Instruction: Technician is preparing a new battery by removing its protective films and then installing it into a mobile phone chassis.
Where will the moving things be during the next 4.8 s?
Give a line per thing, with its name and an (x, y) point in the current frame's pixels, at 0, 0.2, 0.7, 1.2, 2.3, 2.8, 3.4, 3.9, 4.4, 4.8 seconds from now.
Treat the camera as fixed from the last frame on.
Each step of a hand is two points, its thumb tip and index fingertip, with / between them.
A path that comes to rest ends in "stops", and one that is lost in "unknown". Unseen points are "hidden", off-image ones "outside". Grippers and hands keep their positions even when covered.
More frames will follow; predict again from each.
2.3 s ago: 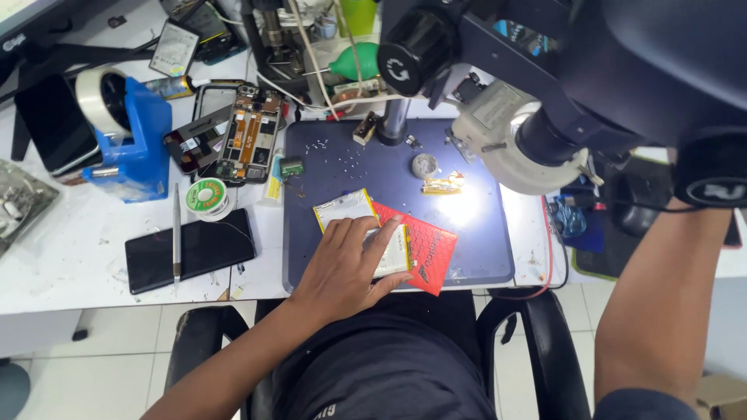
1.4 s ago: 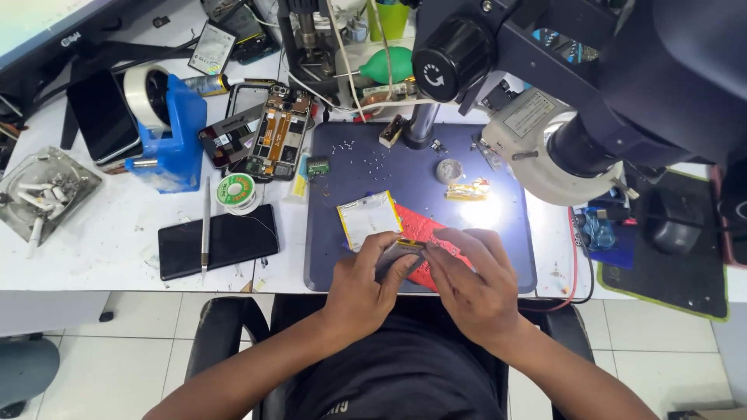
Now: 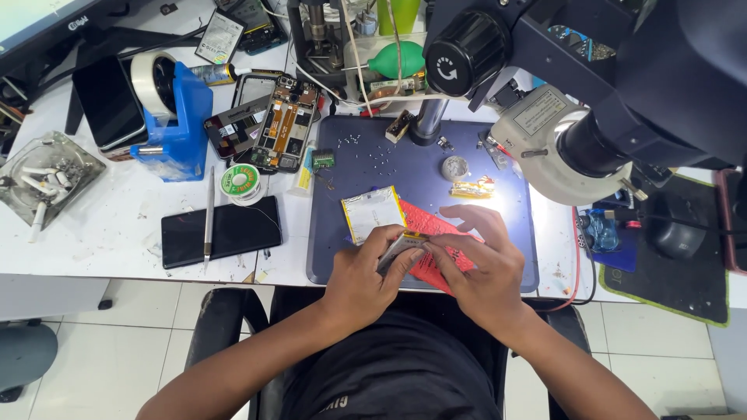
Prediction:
silver phone battery with yellow edges: (400, 251) (402, 251) (402, 257) (401, 256) (402, 254) (400, 257) (400, 272) (377, 252) (349, 235) (398, 251)
left hand: (415, 254)/(407, 237) (416, 252)/(409, 236) (415, 252)/(407, 239) (417, 252)/(409, 237) (417, 254)/(405, 242) (419, 251)/(415, 243) (415, 260)/(406, 263) (392, 227)/(385, 226) (370, 218)/(370, 212) (399, 238)/(408, 228)
right hand: (430, 240)/(433, 240) (432, 242)/(435, 247) (430, 247)/(438, 241) (434, 240)/(431, 245) (438, 249)/(439, 259) (425, 258)/(438, 250) (453, 249)/(454, 263) (441, 251)/(441, 268) (514, 220)/(511, 213) (480, 232)/(477, 226)

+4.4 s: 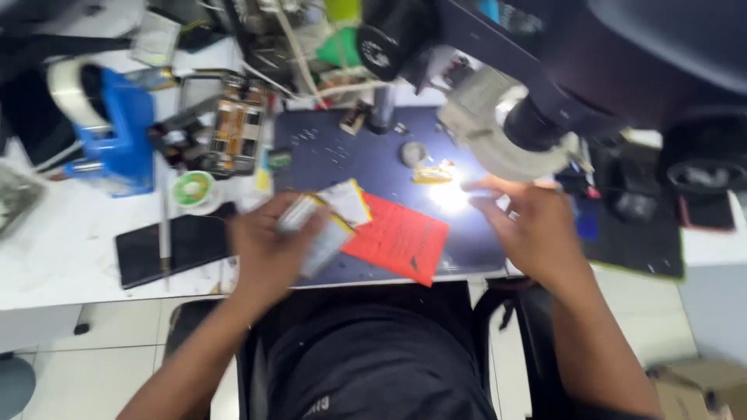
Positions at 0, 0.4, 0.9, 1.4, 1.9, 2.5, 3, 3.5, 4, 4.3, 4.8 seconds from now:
silver phone battery with yellow edges: (315, 234) (365, 247) (373, 253) (371, 263) (372, 269) (373, 264) (374, 268) (379, 252) (367, 253) stops
left hand: (335, 215)/(335, 209) (365, 234)/(374, 223) (380, 245)/(387, 230) (379, 247)/(383, 245) (379, 253)/(386, 245) (380, 249)/(386, 232) (382, 256)/(389, 244) (364, 239)/(368, 229) (373, 239)/(369, 235) (372, 237)/(366, 232) (372, 237)/(373, 235)
right hand: (481, 206)/(478, 199) (449, 220)/(445, 215) (404, 242)/(399, 241) (400, 244)/(396, 246) (407, 248)/(403, 256) (406, 251)/(402, 257) (413, 255)/(416, 268) (493, 213)/(495, 215) (604, 210)/(611, 196) (627, 178)/(617, 196) (559, 187)/(569, 170)

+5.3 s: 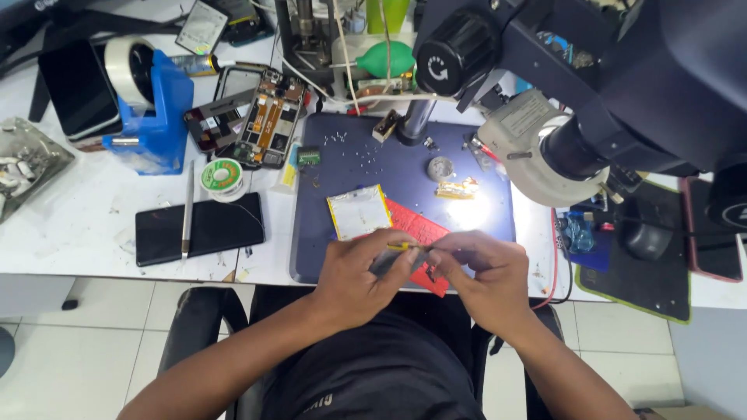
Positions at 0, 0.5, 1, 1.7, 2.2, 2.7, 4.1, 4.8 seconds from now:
left hand: (412, 249)/(416, 241) (410, 246)/(412, 239) (405, 249)/(396, 253) (409, 244)/(410, 246) (415, 241)/(413, 246) (412, 241)/(404, 252) (398, 242)/(403, 239) (399, 246)/(401, 242)
right hand: (428, 253)/(431, 246) (431, 247)/(422, 242) (420, 250)/(419, 246) (427, 249)/(421, 251) (435, 246)/(430, 260) (425, 258)/(426, 266) (589, 169)/(586, 168) (516, 249)/(508, 242)

